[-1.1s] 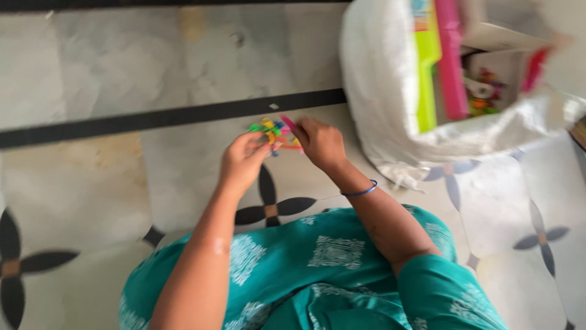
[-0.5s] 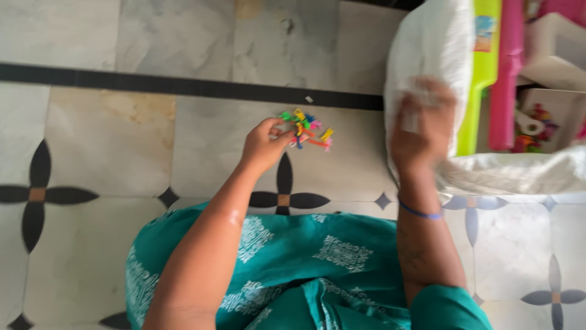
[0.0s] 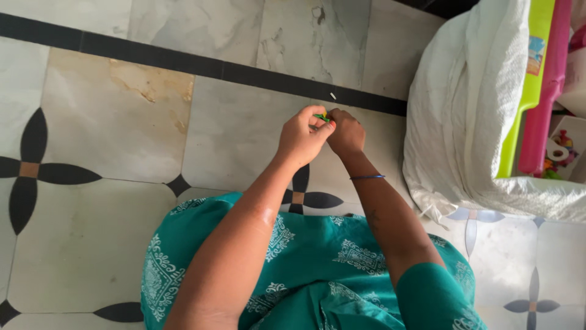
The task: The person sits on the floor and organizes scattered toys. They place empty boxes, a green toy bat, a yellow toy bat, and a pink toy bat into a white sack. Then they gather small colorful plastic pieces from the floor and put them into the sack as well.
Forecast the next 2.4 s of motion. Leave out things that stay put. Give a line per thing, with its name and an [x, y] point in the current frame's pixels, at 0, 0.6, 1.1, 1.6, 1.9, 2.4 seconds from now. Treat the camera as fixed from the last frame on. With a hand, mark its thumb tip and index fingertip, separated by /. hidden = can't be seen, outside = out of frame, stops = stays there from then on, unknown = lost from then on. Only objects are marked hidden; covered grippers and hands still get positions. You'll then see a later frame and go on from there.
bunch of small colorful plastic pieces: [322, 117] [322, 117] [327, 120] [324, 121] [346, 127] hidden
right hand: [326, 125]/[331, 120] outside [314, 154]/[338, 115] [321, 120]/[326, 115] [342, 122]/[349, 122] unknown

